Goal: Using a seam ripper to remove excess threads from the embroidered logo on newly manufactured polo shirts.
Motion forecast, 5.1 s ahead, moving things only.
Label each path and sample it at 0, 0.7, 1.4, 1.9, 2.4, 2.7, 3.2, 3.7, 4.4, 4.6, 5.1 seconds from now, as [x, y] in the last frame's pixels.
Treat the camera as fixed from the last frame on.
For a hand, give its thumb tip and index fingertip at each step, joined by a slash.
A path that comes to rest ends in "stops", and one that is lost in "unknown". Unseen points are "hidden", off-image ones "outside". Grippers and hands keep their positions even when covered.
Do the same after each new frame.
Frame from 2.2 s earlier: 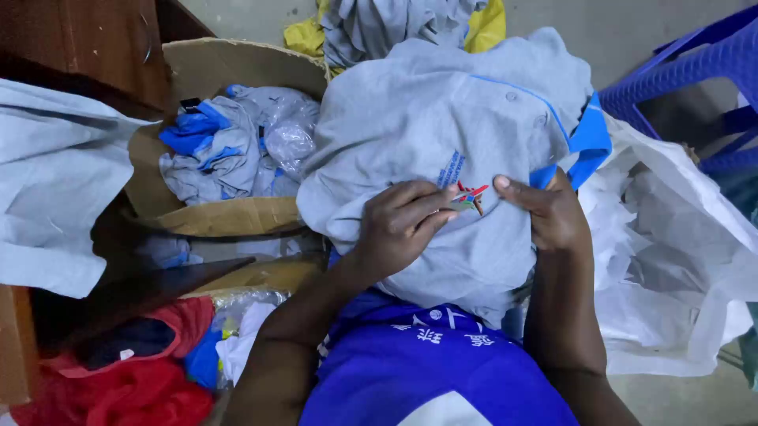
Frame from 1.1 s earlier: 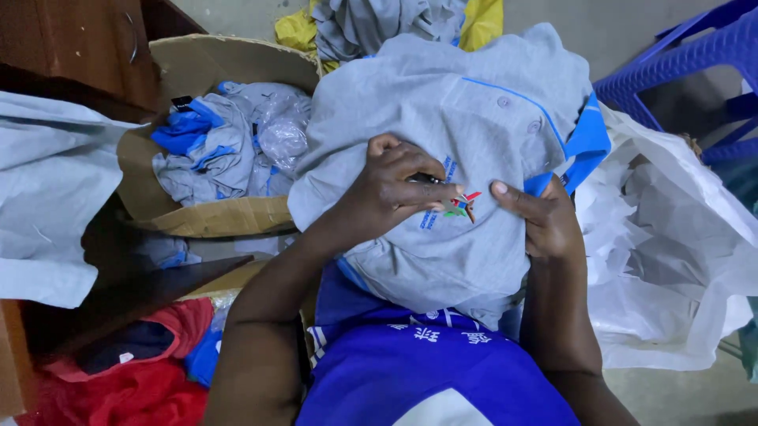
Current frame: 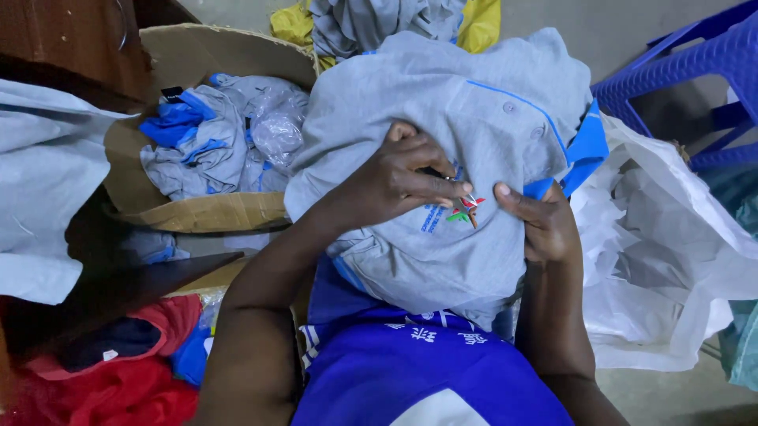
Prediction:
small metal thread snips: [459, 193] [470, 191] [459, 170] [442, 223] [445, 222] [450, 226] [449, 217] [447, 212] [458, 225] stops
left hand: [455, 205]/[470, 194] [469, 199]/[479, 189] [459, 185]/[461, 155] [440, 236]/[441, 210] [442, 235]/[445, 211] [446, 240]/[452, 218] [444, 227]/[448, 207] [445, 222]/[451, 201] [451, 235]/[457, 211] stops
right hand: [497, 180]/[493, 158] [501, 179]/[505, 139] [474, 211]/[479, 170] [482, 204]/[485, 161] [487, 200]/[487, 163] [490, 200]/[490, 163] stops

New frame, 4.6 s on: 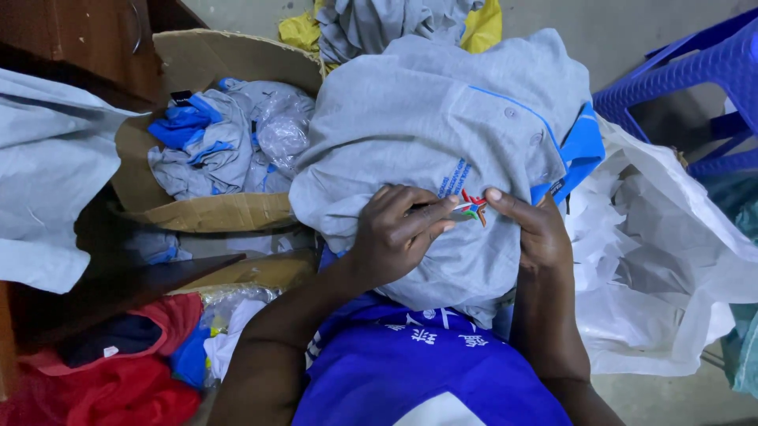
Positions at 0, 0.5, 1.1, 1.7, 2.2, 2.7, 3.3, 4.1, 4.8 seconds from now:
right hand: [488, 189]/[494, 146] [484, 189]/[492, 149] [484, 186]/[487, 154] [490, 187]/[494, 149] [489, 186]/[493, 149] [496, 186]/[492, 158] [495, 191]/[490, 162] [492, 194]/[487, 165] [499, 179]/[493, 162]

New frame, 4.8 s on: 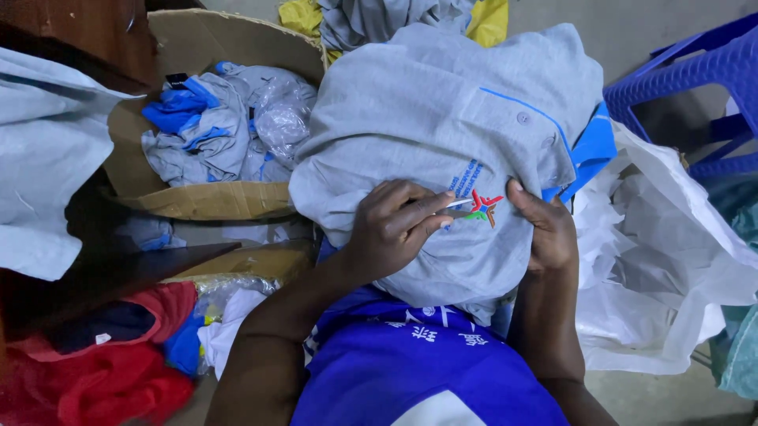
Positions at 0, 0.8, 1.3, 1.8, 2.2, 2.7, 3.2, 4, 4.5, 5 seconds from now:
small metal thread snips: [454, 207] [454, 206] [455, 208] [459, 209] [461, 210] [462, 206] [440, 177] [445, 181] [447, 164] [454, 169]
left hand: [448, 216]/[453, 195] [448, 217]/[456, 195] [449, 219]/[456, 197] [449, 220]/[459, 201] [448, 214]/[460, 203] [451, 209]/[463, 200] [440, 191]/[446, 162] [443, 191]/[446, 175] [449, 176]/[456, 153] [452, 175]/[461, 161]
right hand: [506, 178]/[501, 159] [503, 178]/[502, 154] [476, 196]/[500, 147] [478, 193]/[495, 150] [478, 196]/[495, 151] [482, 199]/[498, 152] [515, 175]/[490, 164] [510, 183]/[492, 160] [511, 177]/[488, 163] [513, 178]/[487, 168]

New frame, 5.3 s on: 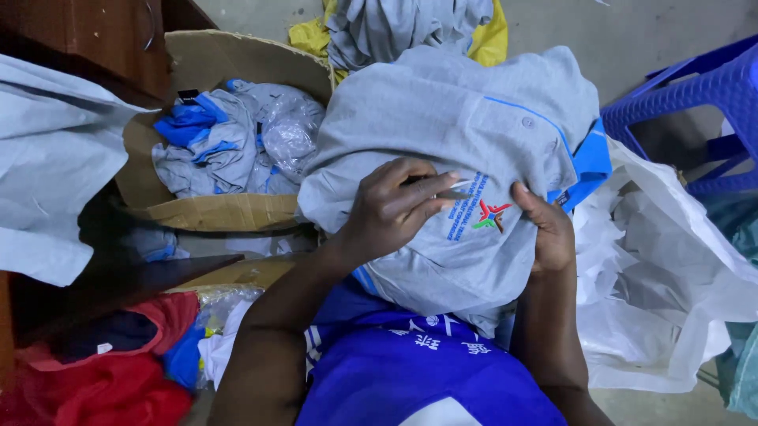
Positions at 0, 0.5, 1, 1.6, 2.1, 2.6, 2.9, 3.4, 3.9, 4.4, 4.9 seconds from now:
small metal thread snips: [452, 189] [446, 236] [450, 241] [407, 241] [369, 250] [419, 226] [356, 212] [423, 239] stops
left hand: [451, 201]/[458, 174] [444, 247]/[449, 226] [461, 216]/[480, 185] [426, 227]/[445, 207] [373, 246]/[377, 213] [446, 221]/[430, 174] [368, 202]/[346, 169] [426, 250]/[421, 215] [419, 249]/[423, 218] [419, 250]/[427, 215] [421, 246]/[421, 212]
right hand: [520, 185]/[498, 176] [489, 201]/[492, 166] [515, 186]/[507, 158] [437, 243]/[450, 214] [511, 192]/[491, 167] [482, 215]/[476, 184] [489, 215]/[471, 191] stops

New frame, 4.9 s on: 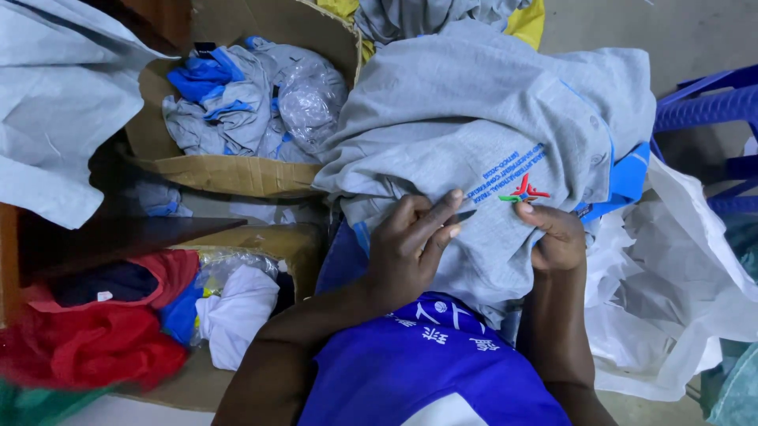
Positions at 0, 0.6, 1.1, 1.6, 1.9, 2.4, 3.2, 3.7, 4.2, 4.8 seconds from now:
small metal thread snips: [456, 218] [454, 215] [445, 209] [397, 175] [289, 128] [215, 129] hidden hidden [436, 223] [474, 253]
grey polo shirt with blue collar: [483, 162] [482, 164] [478, 164] [482, 151] [432, 124] [426, 101] hidden hidden hidden hidden
grey polo shirt with blue collar: [233, 104] [233, 104] [233, 104] [233, 104] [233, 104] [238, 115] [485, 120] [512, 156] [473, 182] [495, 185]
left hand: [453, 227]/[459, 192] [453, 222]/[463, 194] [442, 217]/[445, 186] [415, 170]/[432, 161] [288, 106]/[289, 102] [224, 120]/[221, 116] [466, 273]/[522, 234] [397, 214]/[395, 206] [465, 222]/[478, 221] [478, 246]/[476, 249]
right hand: [521, 210]/[506, 181] [521, 206]/[506, 179] [547, 234]/[543, 201] [575, 143]/[597, 89] [477, 122]/[488, 75] [456, 115]/[466, 68] [487, 182]/[508, 112] [646, 168]/[641, 147] [545, 206]/[661, 135] [714, 180]/outside

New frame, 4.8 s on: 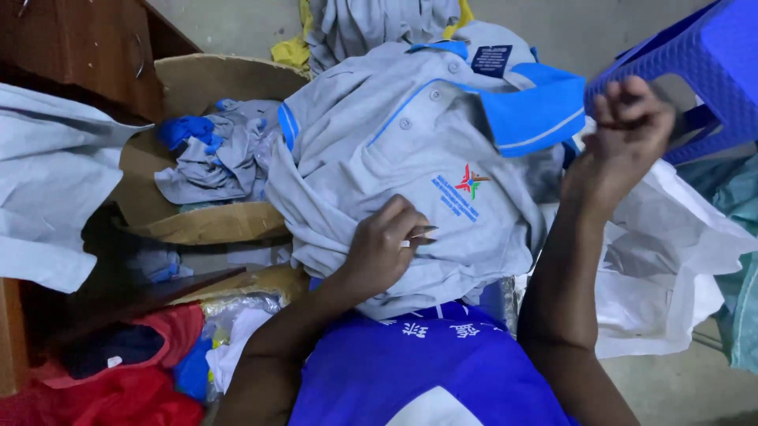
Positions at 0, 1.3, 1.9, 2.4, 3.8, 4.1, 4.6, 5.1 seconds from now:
small metal thread snips: [419, 235] [441, 224] [388, 122] [408, 80] [454, 190] [455, 192] [450, 193] [448, 191]
grey polo shirt with blue collar: [420, 172] [420, 172] [417, 174] [407, 170] [410, 153] stops
left hand: [421, 229]/[421, 232] [430, 234]/[439, 211] [413, 139]/[385, 87] [444, 60]/[423, 36] [448, 207]/[451, 181] [453, 207]/[457, 179] [443, 201]/[454, 180] [439, 201]/[448, 177]
right hand: [597, 131]/[636, 122] [591, 197]/[587, 210] [500, 168]/[505, 181] [481, 155]/[471, 159] [478, 166]/[473, 177] [479, 169]/[475, 180] [476, 173]/[468, 186] [475, 177]/[468, 187]

